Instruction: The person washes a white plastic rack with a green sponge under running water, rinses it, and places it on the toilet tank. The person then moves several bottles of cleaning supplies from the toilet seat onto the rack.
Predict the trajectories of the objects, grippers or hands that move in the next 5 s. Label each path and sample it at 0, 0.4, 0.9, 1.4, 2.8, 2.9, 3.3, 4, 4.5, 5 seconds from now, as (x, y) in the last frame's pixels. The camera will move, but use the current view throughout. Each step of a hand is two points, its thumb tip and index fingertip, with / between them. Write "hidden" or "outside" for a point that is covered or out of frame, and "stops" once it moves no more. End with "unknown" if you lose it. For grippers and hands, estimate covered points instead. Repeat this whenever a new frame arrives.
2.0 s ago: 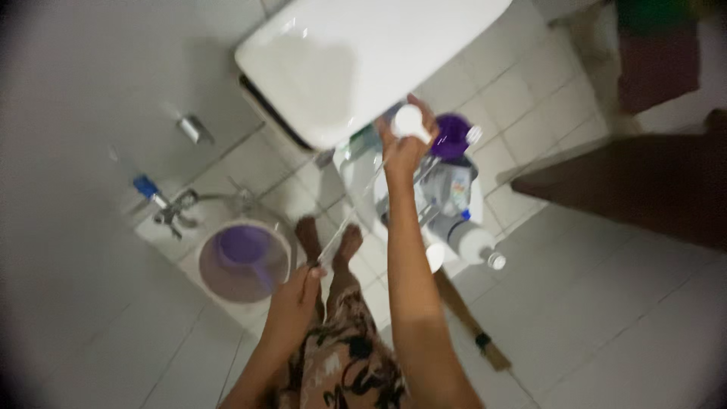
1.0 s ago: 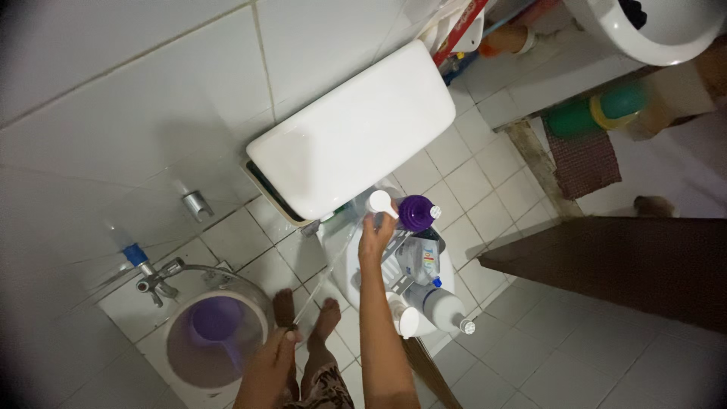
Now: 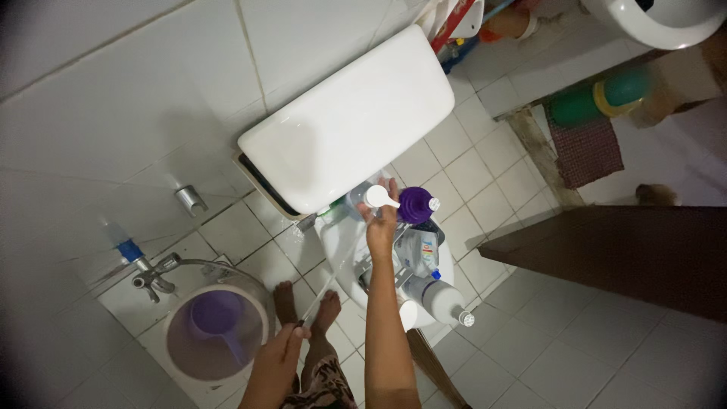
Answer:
white pump bottle: (404, 311) (404, 311) (404, 311) (404, 311) (404, 311) (404, 311) (404, 311) (413, 272) (402, 230) (384, 220)
flexible metal shower hose: (239, 272) (240, 272) (239, 273) (239, 272) (244, 268) (249, 271) (266, 278) (262, 269) stops
left hand: (298, 327)/(306, 340) (295, 326)/(303, 337) (299, 321)/(306, 330) (300, 324)/(307, 335) (292, 334)/(298, 347) (298, 332)/(298, 343) (293, 336)/(292, 339) (289, 333)/(286, 342) (292, 341)/(289, 345) (295, 349)/(292, 350)
right hand: (361, 203)/(376, 186) (365, 207)/(382, 198) (375, 196)/(377, 194) (390, 210)/(383, 199) (349, 207)/(386, 204) (346, 209)/(376, 203) (382, 281)/(401, 257) (432, 282)/(437, 274) (413, 228)/(415, 219) (404, 211)/(398, 214)

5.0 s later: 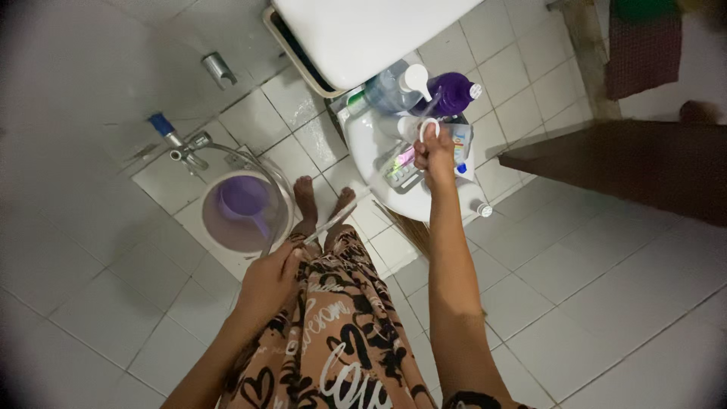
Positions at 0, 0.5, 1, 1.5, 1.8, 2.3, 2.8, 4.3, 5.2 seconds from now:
white pump bottle: (407, 128) (405, 126) (416, 137) (409, 150) stops
pink and green sachet: (401, 164) (401, 164) (401, 164) (401, 164) (392, 175) (396, 188) (475, 178) (353, 65) (353, 65)
refill pouch with blue cap: (459, 145) (459, 145) (459, 145) (459, 145) (459, 145) (459, 145) (459, 145) (445, 182) (445, 143)
flexible metal shower hose: (261, 168) (263, 169) (270, 166) (265, 174) (274, 182) (270, 190) (262, 188) (300, 188) (290, 190)
left hand: (299, 253)/(296, 253) (295, 249)/(293, 250) (294, 256)/(293, 257) (294, 261)/(291, 259) (288, 261)/(286, 268) (288, 259)/(284, 265) (287, 260)/(281, 256) (337, 266)/(329, 270) (315, 270)/(309, 265)
right hand: (431, 122)/(423, 126) (428, 119)/(421, 128) (403, 137)/(420, 132) (391, 154)/(417, 145) (381, 180)/(408, 173) (395, 193)/(391, 194) (465, 191)/(471, 191) (438, 190)/(440, 188) (446, 155)/(448, 145)

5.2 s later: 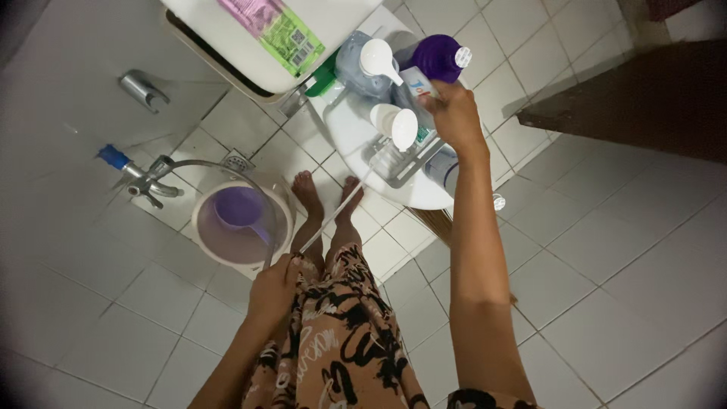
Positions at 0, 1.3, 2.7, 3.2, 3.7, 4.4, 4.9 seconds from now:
refill pouch with blue cap: (419, 87) (392, 62) stops
small dark green sachet: (423, 136) (409, 106) outside hidden hidden hidden hidden
dark rectangular scouring pad: (426, 54) (426, 54) (426, 54) (426, 54) (445, 55) (424, 104) (427, 123)
flexible metal shower hose: (252, 183) (240, 179) (223, 231) (258, 167) (261, 154) (240, 160) (231, 171)
left hand: (295, 264)/(292, 259) (290, 261)/(288, 256) (309, 218)/(305, 223) (312, 235)/(308, 242) (315, 235)/(314, 235) (310, 246)/(306, 251) (304, 239)/(303, 248)
right hand: (423, 103)/(424, 90) (426, 128)/(420, 129) outside (486, 40)/(498, 44) (426, 77)/(437, 82) (457, 85)/(436, 102) (445, 94)/(442, 101)

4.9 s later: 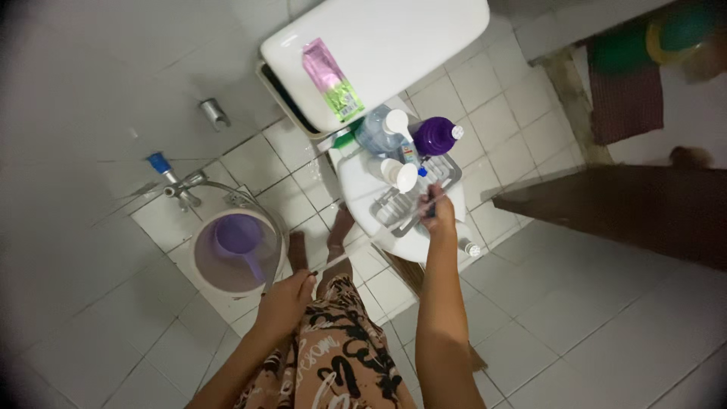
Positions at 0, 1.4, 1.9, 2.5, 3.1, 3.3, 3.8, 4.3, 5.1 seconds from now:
dark rectangular scouring pad: (432, 201) (318, 79) (318, 79) (318, 79) (318, 79) (318, 79) hidden hidden hidden
white slotted plastic rack: (411, 198) (410, 190) (402, 199) (335, 228) (326, 213) (334, 207) (341, 214) (347, 211) (339, 215)
flexible metal shower hose: (261, 209) (274, 228) (267, 219) (240, 206) (261, 205) (268, 212) (290, 199) (315, 190) (297, 204)
left hand: (311, 280)/(306, 289) (298, 294)/(295, 298) (280, 302)/(278, 306) (261, 292)/(266, 288) (280, 272)/(285, 268) (294, 268)/(300, 266) (292, 253)/(298, 261) (260, 239)/(260, 242) (309, 265)/(309, 265)
right hand: (440, 183)/(436, 188) (360, 221)/(369, 221) (361, 205)/(377, 204) (344, 245)/(343, 231) (332, 242)/(325, 226) (340, 229)/(334, 221) (346, 220)/(340, 218) (352, 223)/(348, 220) (340, 219)/(343, 213)

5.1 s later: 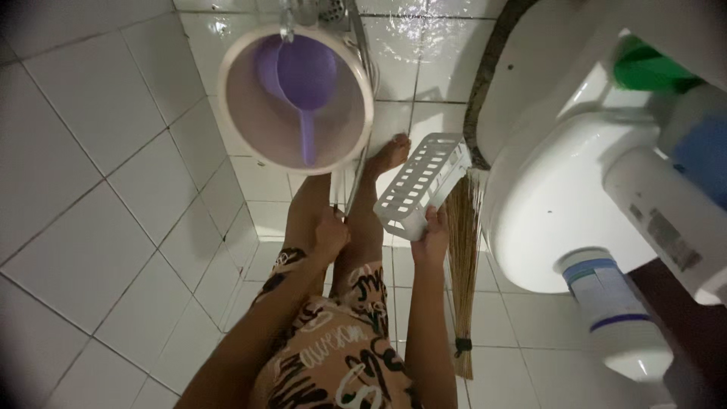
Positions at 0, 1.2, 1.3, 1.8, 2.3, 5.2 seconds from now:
white slotted plastic rack: (423, 186) (417, 187) (420, 190) (423, 206) (424, 198) (430, 206)
flexible metal shower hose: (370, 125) (386, 120) (387, 122) (383, 126) (388, 122) (365, 92)
left hand: (341, 217)/(339, 215) (339, 229)/(331, 218) (335, 230)/(328, 218) (331, 232)/(323, 209) (341, 223)/(331, 202) (476, 48)/(486, 24)
right hand: (433, 208)/(435, 194) (428, 211)/(431, 201) (426, 210)/(431, 201) (429, 226)/(442, 217) (431, 221)/(437, 212) (434, 230)/(439, 220)

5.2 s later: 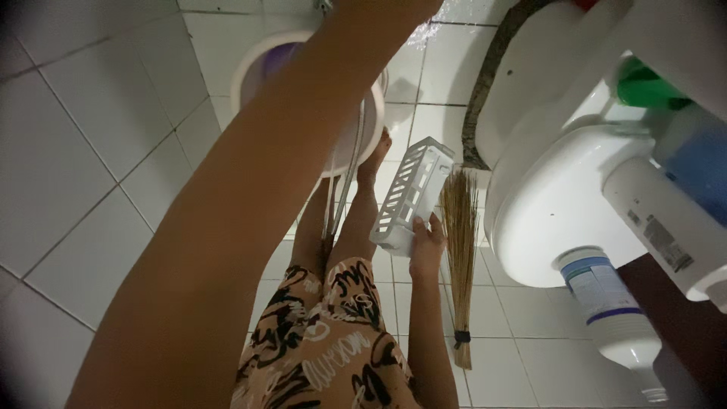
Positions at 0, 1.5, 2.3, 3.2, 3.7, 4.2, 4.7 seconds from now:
white slotted plastic rack: (412, 197) (411, 125) (412, 135) (665, 135) (640, 155) (470, 204) (402, 120)
green scrub brush: (651, 86) (651, 105) (551, 256) hidden hidden hidden hidden
left hand: (455, 46)/(464, 23) (350, 134)/(353, 130) (348, 137)/(359, 137) (430, 154)/(436, 174) (425, 114)/(418, 131) (260, 168)/(288, 148) (156, 125)/(216, 121)
right hand: (417, 219)/(421, 210) (602, 107)/(605, 103) (480, 197)/(469, 188) outside outside unknown

